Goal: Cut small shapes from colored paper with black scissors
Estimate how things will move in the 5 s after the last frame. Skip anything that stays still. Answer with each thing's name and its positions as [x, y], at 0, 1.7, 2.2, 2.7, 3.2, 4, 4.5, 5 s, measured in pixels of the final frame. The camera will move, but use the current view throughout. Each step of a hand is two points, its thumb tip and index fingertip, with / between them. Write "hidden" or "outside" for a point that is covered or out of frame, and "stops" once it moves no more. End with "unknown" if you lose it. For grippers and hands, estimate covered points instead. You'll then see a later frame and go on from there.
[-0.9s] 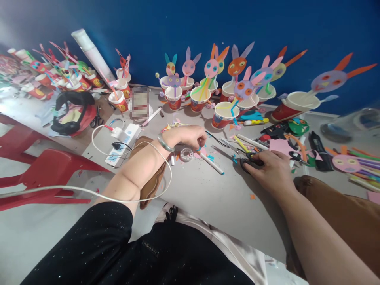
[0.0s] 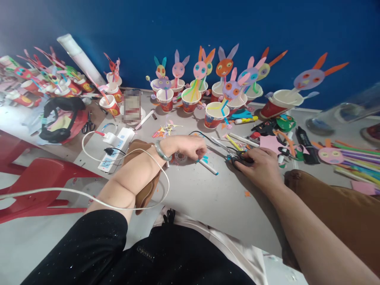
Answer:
black-handled scissors: [237, 157] hidden [255, 151] [268, 151] [270, 152] [266, 153] [266, 154] [261, 155]
small blue paper piece: hidden [235, 136] [244, 154] [249, 156] [253, 153] [249, 157] [249, 157] [252, 144]
left hand: [193, 158]/[198, 160] [231, 137]/[232, 135] [245, 157]/[246, 154] [253, 155]/[240, 159] [261, 159]/[247, 153] [260, 163]/[243, 162] [260, 163]/[242, 160] [260, 143]/[245, 149]

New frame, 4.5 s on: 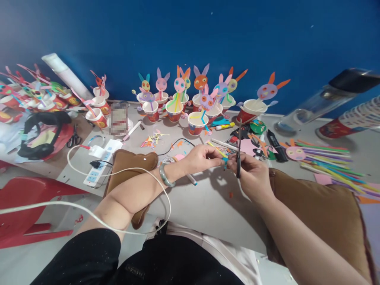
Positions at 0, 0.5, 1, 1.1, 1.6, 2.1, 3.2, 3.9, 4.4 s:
black-handled scissors: [239, 156] [234, 158] [223, 164] [223, 164] [222, 164] [243, 160] [278, 174] [276, 211] [282, 171]
small blue paper piece: [225, 160] [224, 148] [222, 144] [222, 144] [222, 145] [222, 147] [218, 147] [215, 140] [216, 142]
left hand: [233, 165]/[220, 163] [230, 148]/[221, 153] [228, 144]/[219, 151] [227, 143]/[218, 152] [225, 146]/[217, 152] [225, 146]/[219, 152] [225, 146]/[216, 150] [219, 137]/[211, 142] [220, 141]/[214, 145]
right hand: [223, 161]/[231, 165] [222, 169]/[219, 160] [216, 177]/[211, 170] [217, 178]/[212, 171] [216, 176]/[213, 175] [228, 161]/[226, 167] [276, 188]/[289, 192] [271, 218]/[280, 218] [255, 174]/[263, 176]

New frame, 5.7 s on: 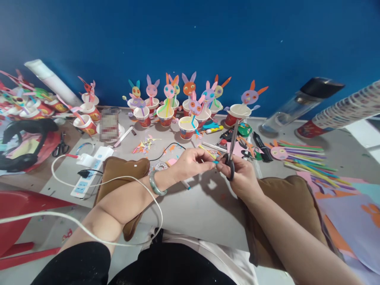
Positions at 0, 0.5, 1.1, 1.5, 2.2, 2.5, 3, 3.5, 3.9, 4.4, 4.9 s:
black-handled scissors: [230, 155] [216, 165] stops
small blue paper piece: [216, 162] [212, 150] [213, 152] [213, 151] [212, 150] stops
left hand: [218, 165]/[213, 164] [215, 148]/[210, 153] [216, 150]/[209, 155] [215, 150]/[210, 154] [214, 150]/[209, 154] [214, 150]/[209, 153] [213, 149]/[208, 153] [212, 150]/[206, 151] [212, 151]/[207, 151] [214, 152]/[207, 155] [215, 152]/[208, 156]
right hand: [214, 163]/[220, 166] [209, 181]/[208, 169] [209, 181]/[208, 176] [209, 181]/[209, 177] [209, 179]/[209, 178] stops

